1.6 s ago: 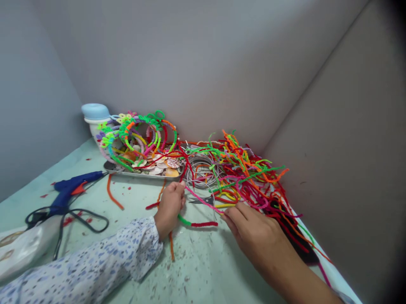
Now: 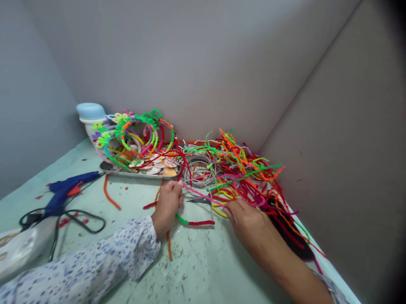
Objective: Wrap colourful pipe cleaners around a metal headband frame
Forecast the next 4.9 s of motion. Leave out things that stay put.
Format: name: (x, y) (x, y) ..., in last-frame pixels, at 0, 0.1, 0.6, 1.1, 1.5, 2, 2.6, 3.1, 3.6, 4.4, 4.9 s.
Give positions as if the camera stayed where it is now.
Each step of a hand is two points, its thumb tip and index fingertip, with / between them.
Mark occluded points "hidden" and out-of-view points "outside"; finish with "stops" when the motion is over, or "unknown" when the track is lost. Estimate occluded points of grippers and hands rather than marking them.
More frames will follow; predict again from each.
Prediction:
metal headband with red and green wrapping: (183, 185) (183, 185) (184, 186) (206, 206) (207, 208) (208, 211) (208, 210) (208, 207) (209, 204) (210, 208) (210, 213)
pink pipe cleaner: (204, 197) (202, 199) (204, 208) (223, 254) (218, 251) (214, 255) (212, 255) (222, 244) (223, 225) (208, 209) (208, 212)
left hand: (184, 181)/(181, 192) (184, 181)/(181, 192) (185, 182)/(182, 192) (208, 201)/(203, 210) (208, 210)/(207, 213) (206, 212)/(207, 217) (207, 212)/(208, 216) (206, 210)/(205, 215) (210, 206)/(208, 205) (212, 207)/(206, 212) (212, 214)/(206, 216)
right hand: (228, 209)/(228, 214) (226, 211)/(226, 219) (220, 224)/(228, 238) (222, 211)/(221, 205) (218, 211)/(212, 210) (217, 213)/(211, 212) (217, 212)/(212, 213) (220, 203)/(213, 208) (211, 210)/(209, 207) (215, 211)/(210, 211) (218, 214)/(210, 212)

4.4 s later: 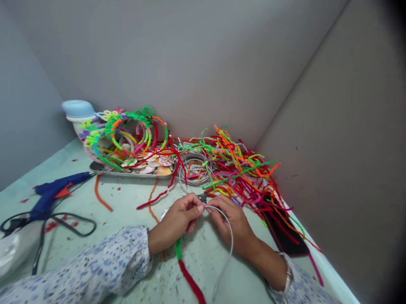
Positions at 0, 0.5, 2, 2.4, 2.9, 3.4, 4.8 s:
pink pipe cleaner: (203, 207) (203, 210) (220, 188) (231, 194) (232, 206) (231, 238) (227, 261)
right hand: (210, 209)/(205, 209) (214, 212)/(205, 211) (210, 209)/(207, 211) (209, 209)/(205, 210) (211, 212)/(201, 210) (210, 212)/(202, 213) (206, 210)/(205, 218)

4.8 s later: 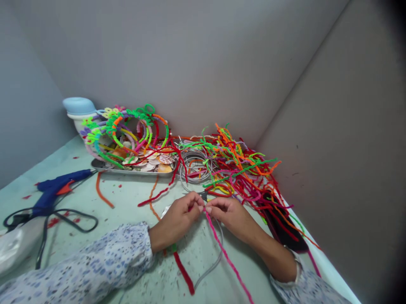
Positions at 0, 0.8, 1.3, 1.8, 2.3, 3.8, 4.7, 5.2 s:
pink pipe cleaner: (227, 257) (215, 255) (211, 255) (210, 246) (214, 247) (234, 242) (206, 211) (214, 196)
right hand: (207, 208)/(206, 215) (207, 210)/(202, 210) (208, 212)/(205, 212) (209, 204)/(206, 201) (206, 207)/(204, 202) (210, 211)/(206, 210) (216, 211)/(207, 208) (213, 199)/(211, 211)

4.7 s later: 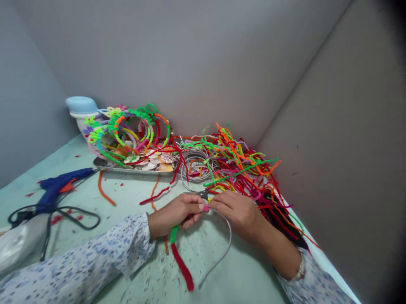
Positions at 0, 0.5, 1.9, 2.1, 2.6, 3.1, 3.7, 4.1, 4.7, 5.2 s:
pink pipe cleaner: (207, 209) (214, 194) (232, 193) (231, 192) (235, 197) (224, 227) (215, 237) (221, 243) (213, 252) (203, 245)
left hand: (209, 206)/(206, 211) (206, 199)/(205, 203) (207, 202)/(210, 205) (206, 201)/(207, 204) (204, 203)/(207, 204) (204, 204)/(206, 205) (203, 201)/(202, 206) (208, 201)/(200, 208) (206, 205)/(204, 209) (206, 205)/(206, 209)
right hand: (216, 208)/(208, 206) (214, 196)/(212, 209) (212, 203)/(209, 205) (210, 204)/(206, 203) (211, 204)/(207, 202) (210, 205)/(205, 206) stops

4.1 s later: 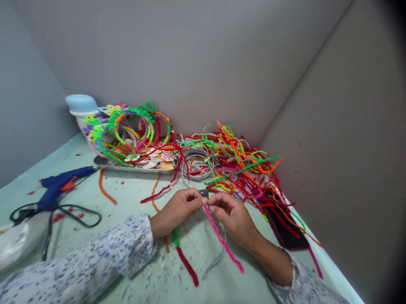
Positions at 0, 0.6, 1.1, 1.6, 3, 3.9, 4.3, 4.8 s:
pink pipe cleaner: (222, 241) (214, 249) (204, 243) (205, 240) (206, 200) (207, 203) (207, 205) (208, 210)
left hand: (208, 199)/(201, 206) (207, 203)/(205, 208) (206, 203)/(206, 207) (205, 205)/(206, 208) (203, 198)/(205, 203) (205, 202)/(205, 208) (207, 202)/(204, 209) (209, 208)/(203, 213)

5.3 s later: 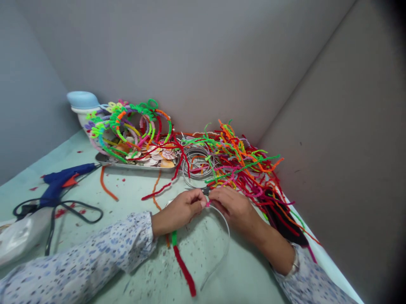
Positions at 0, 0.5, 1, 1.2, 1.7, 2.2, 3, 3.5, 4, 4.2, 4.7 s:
pink pipe cleaner: (208, 204) (220, 183) (227, 184) (228, 186) (226, 207) (212, 228) (212, 235) (205, 233) (207, 231) (210, 227) (212, 225)
right hand: (215, 203)/(208, 202) (212, 194)/(212, 204) (214, 194)/(215, 201) (214, 195)/(214, 203) (213, 205)/(210, 207) (212, 208)/(204, 201) (212, 205)/(208, 202) stops

